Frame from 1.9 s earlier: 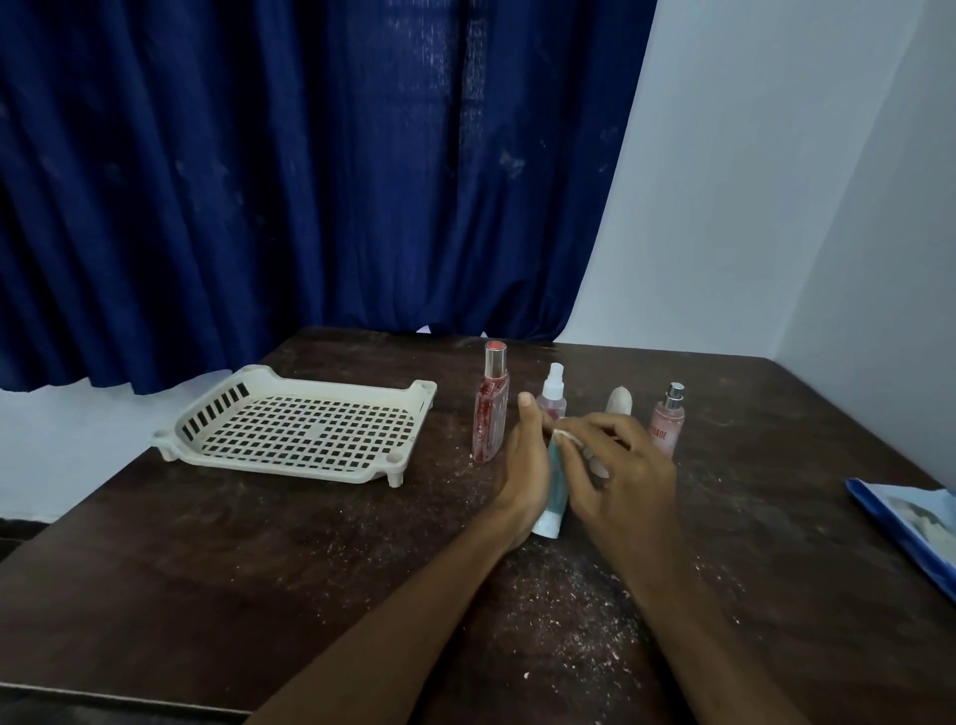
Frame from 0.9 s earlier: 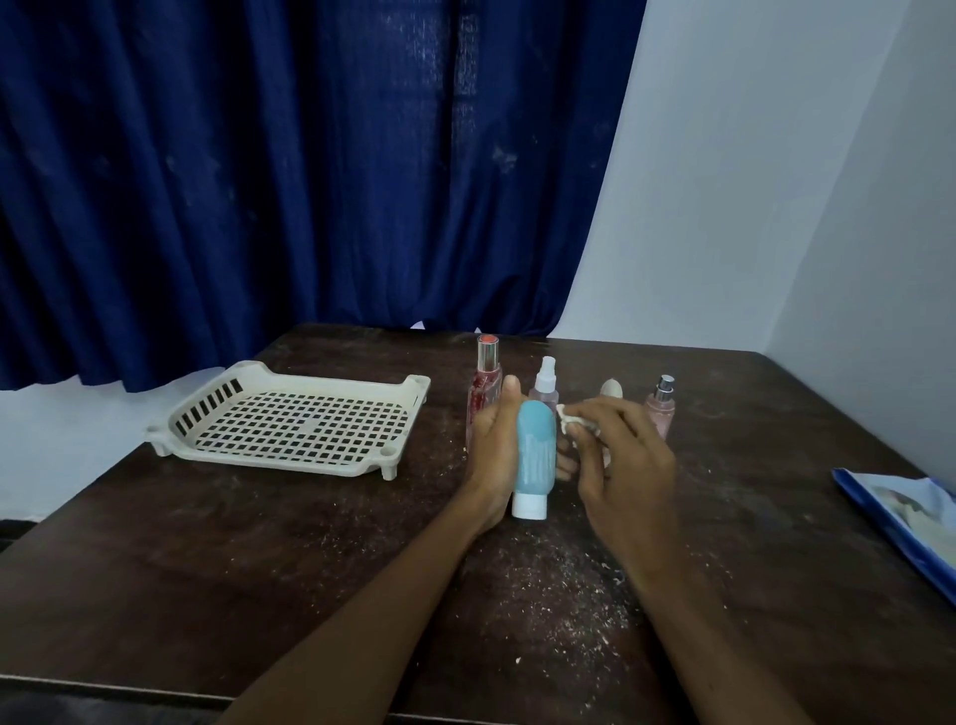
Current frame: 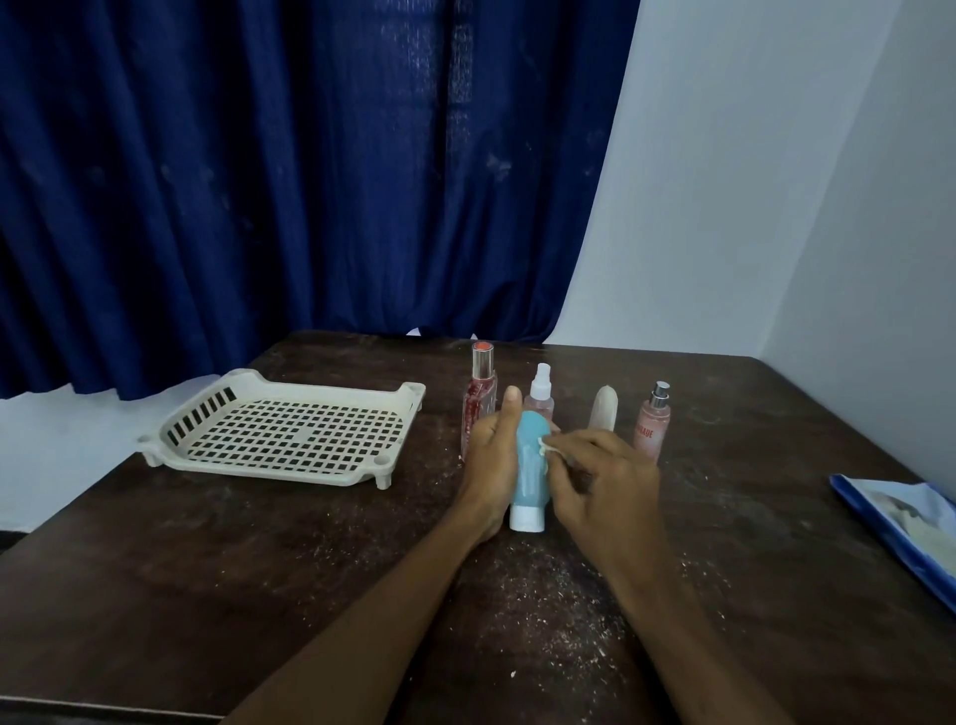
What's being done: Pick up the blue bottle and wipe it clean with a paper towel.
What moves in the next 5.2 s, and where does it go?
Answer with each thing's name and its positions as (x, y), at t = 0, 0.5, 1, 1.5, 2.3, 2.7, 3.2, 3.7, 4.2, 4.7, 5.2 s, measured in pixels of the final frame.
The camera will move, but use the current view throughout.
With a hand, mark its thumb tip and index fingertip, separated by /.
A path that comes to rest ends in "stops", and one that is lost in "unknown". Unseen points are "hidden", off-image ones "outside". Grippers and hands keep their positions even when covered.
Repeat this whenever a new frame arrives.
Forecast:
small crumpled white paper towel: (548, 447) (551, 452) (550, 442) (540, 438) (542, 444) (540, 441) (536, 439) (530, 446) (562, 433) (546, 443) (541, 447)
left hand: (515, 389)/(552, 426) (508, 390)/(551, 426) (505, 391)/(549, 415) (508, 393)/(554, 426) (500, 392)/(558, 434) (493, 391)/(557, 429) (490, 388)/(557, 429) (500, 388)/(561, 429) (520, 382)/(557, 423) (512, 388)/(546, 427) (503, 387)/(538, 433)
right hand: (555, 459)/(548, 439) (559, 457)/(548, 441) (553, 447)/(547, 427) (542, 451)/(541, 423) (539, 458)/(541, 438) (541, 455)/(541, 429) (537, 452)/(538, 431) (534, 456)/(536, 437) (563, 433)/(565, 413) (540, 455)/(550, 436) (545, 466)/(542, 445)

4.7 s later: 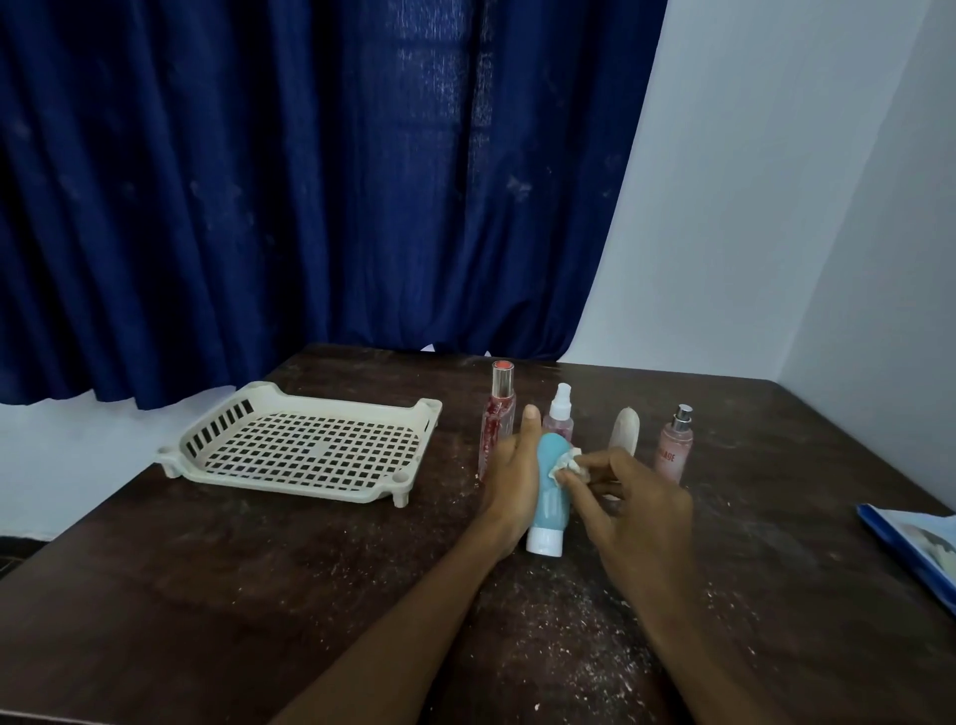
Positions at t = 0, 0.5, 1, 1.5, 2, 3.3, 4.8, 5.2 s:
small crumpled white paper towel: (569, 465) (563, 469) (555, 470) (571, 487) (567, 477) (571, 474) (569, 503) (563, 513)
left hand: (533, 408)/(566, 447) (523, 406)/(558, 453) (515, 398)/(558, 448) (532, 414)/(568, 459) (526, 414)/(564, 455) (544, 408)/(579, 439) (520, 420)/(567, 453) (522, 418)/(565, 454)
right hand: (563, 476)/(572, 457) (567, 488)/(564, 466) (552, 494)/(553, 472) (565, 490)/(561, 467) (558, 484)/(554, 466) (565, 481)/(560, 448) (560, 508)/(554, 493) (552, 517)/(544, 504)

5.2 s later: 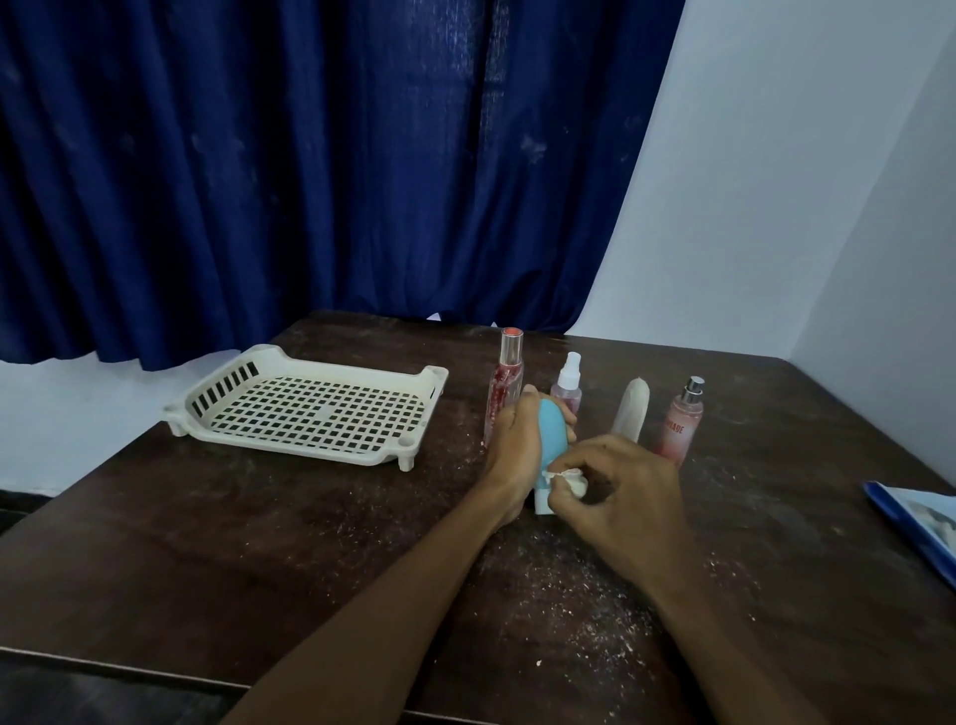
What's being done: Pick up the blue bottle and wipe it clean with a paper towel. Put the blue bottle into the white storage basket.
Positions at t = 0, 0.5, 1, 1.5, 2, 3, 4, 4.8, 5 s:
light blue squeeze bottle with white cap: (551, 453) (553, 455) (558, 457) (553, 452) (554, 447) (519, 430) (230, 356) stops
small crumpled white paper towel: (569, 480) (580, 474) (600, 475) (582, 469) (559, 502) (580, 485) (465, 475) (464, 478) (473, 470)
left hand: (531, 385)/(572, 423) (535, 383)/(574, 422) (539, 382)/(582, 420) (537, 380)/(583, 415) (540, 377)/(579, 419) (508, 346)/(540, 378) (248, 341)/(234, 321) (258, 356)/(235, 320) (258, 336)/(210, 299)
right hand: (558, 484)/(551, 470) (570, 478)/(563, 463) (590, 476)/(589, 471) (577, 467)/(572, 462) (546, 507)/(533, 499) (575, 488)/(572, 475) (458, 476)/(454, 468) (456, 477)/(450, 471) (466, 473)/(461, 461)

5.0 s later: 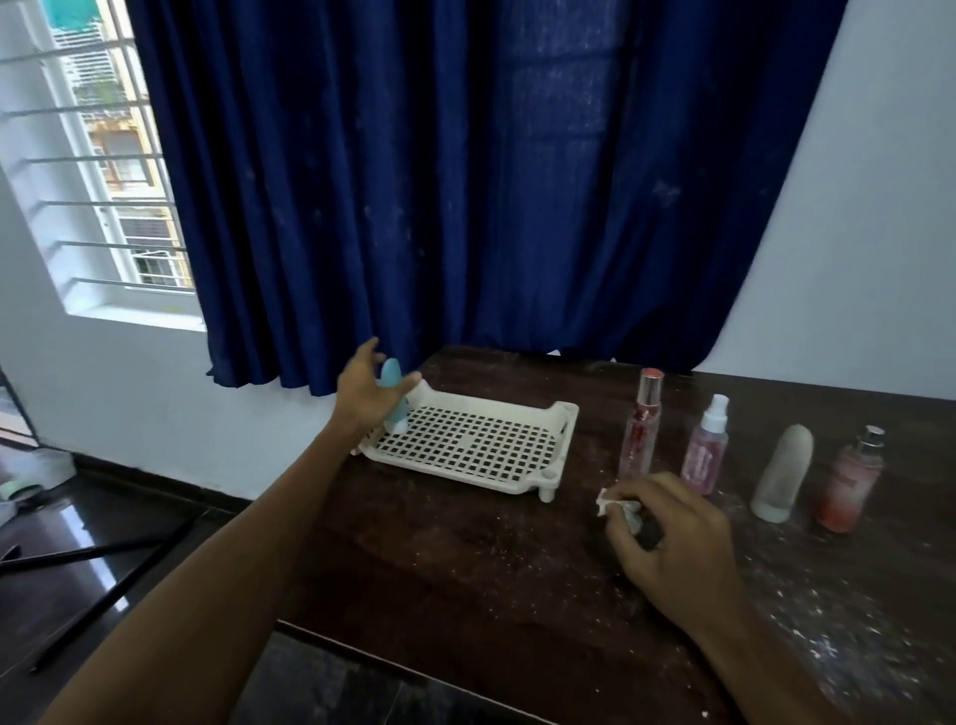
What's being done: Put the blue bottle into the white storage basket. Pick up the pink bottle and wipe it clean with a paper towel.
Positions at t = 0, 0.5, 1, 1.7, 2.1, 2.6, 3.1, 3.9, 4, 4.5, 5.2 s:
small crumpled white paper towel: (618, 508) (719, 501) outside outside (900, 551) (749, 521) (713, 517) (703, 484) (698, 502) (696, 487) (739, 486)
pink perfume bottle with silver sprayer: (848, 481) (848, 481) (848, 481) (879, 491) (691, 509) (687, 517) (691, 520) stops
left hand: (414, 373)/(376, 341) (674, 409)/(678, 386) (897, 429)/(897, 397) (903, 442)/(900, 427) (693, 453)/(714, 445) (691, 457)/(708, 454) (696, 454)/(708, 448) (700, 456)/(711, 443) stops
right hand: (612, 510)/(605, 499) (711, 497)/(707, 495) outside outside (907, 555)/(903, 544) (764, 528)/(760, 513) (718, 529)/(711, 502) (711, 506)/(712, 480) (706, 515)/(707, 489) (710, 497)/(709, 470) (753, 497)/(748, 478)

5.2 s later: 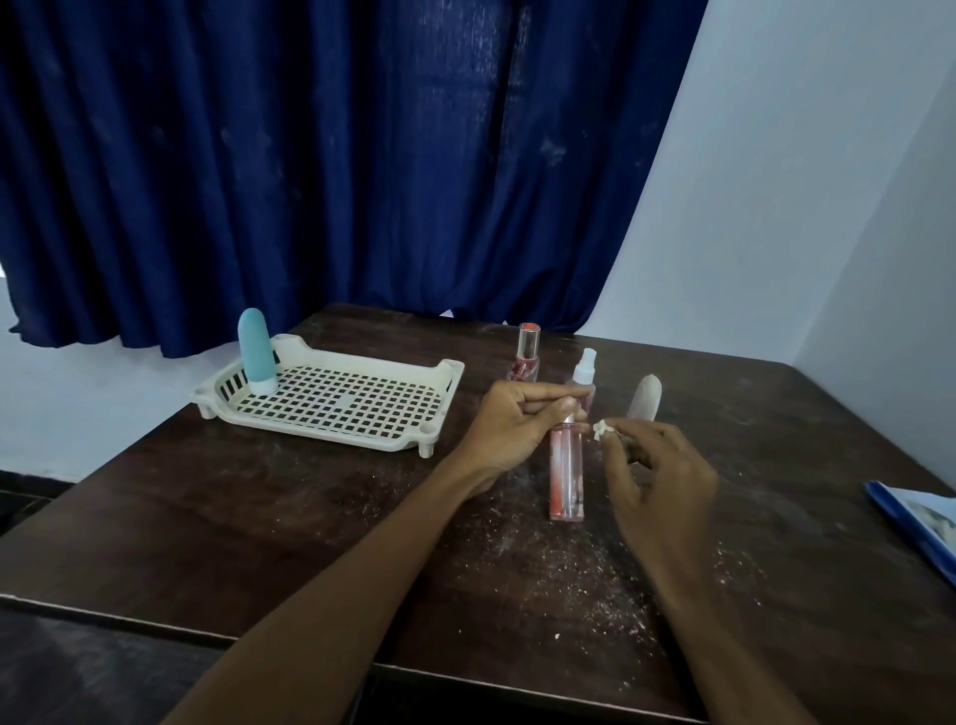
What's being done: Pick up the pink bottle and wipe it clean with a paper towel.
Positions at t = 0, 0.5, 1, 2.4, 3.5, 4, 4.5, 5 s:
small crumpled white paper towel: (603, 431) (578, 447) (584, 455) (583, 489) (606, 489) (577, 489) (590, 448) (559, 431)
left hand: (572, 405)/(581, 388) (579, 406)/(583, 390) (574, 404)/(581, 410) (563, 399)/(564, 406) (560, 396)/(571, 404) stops
right hand: (614, 440)/(611, 423) (589, 456)/(582, 427) (573, 463)/(578, 439) (569, 494)/(565, 478) (593, 503)/(596, 490) (567, 502)/(566, 470) (583, 457)/(584, 424) (570, 442)/(561, 419)

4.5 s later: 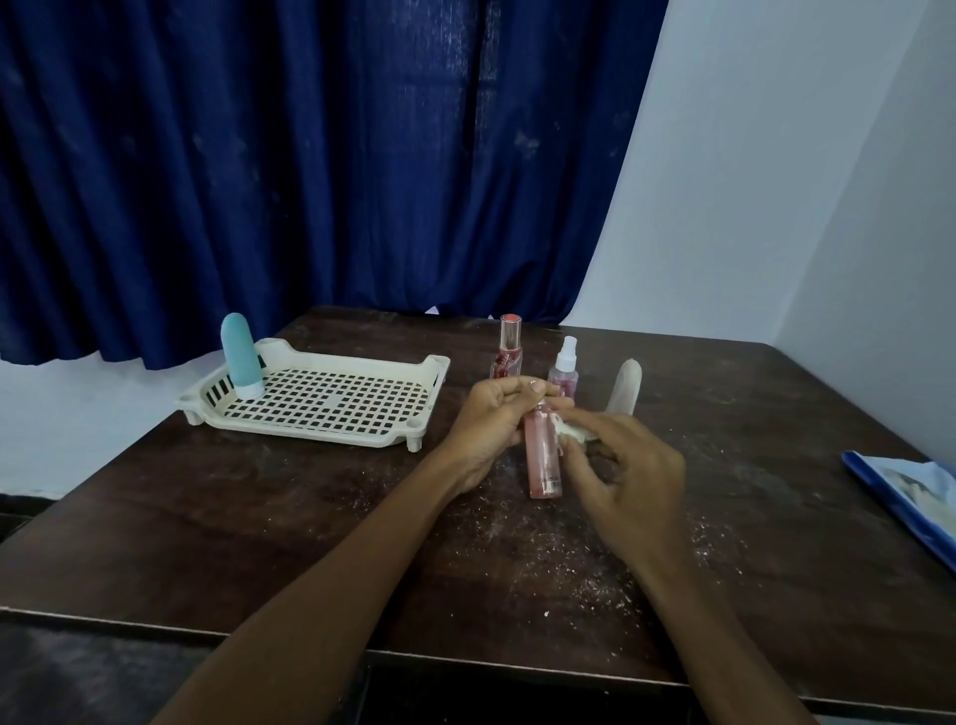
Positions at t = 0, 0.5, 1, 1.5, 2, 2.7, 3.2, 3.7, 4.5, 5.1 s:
small crumpled white paper towel: (572, 432) (542, 418) (537, 437) (537, 446) (538, 416) (537, 414) (537, 460) (548, 479) (549, 478) hidden
right hand: (566, 440)/(565, 409) (553, 428)/(544, 405) (549, 455)/(540, 432) (551, 465)/(541, 445) (548, 434)/(542, 416) (549, 430)/(545, 404) (553, 473)/(539, 458) (563, 492)/(548, 477) (559, 494)/(548, 474) (543, 431)/(537, 410)

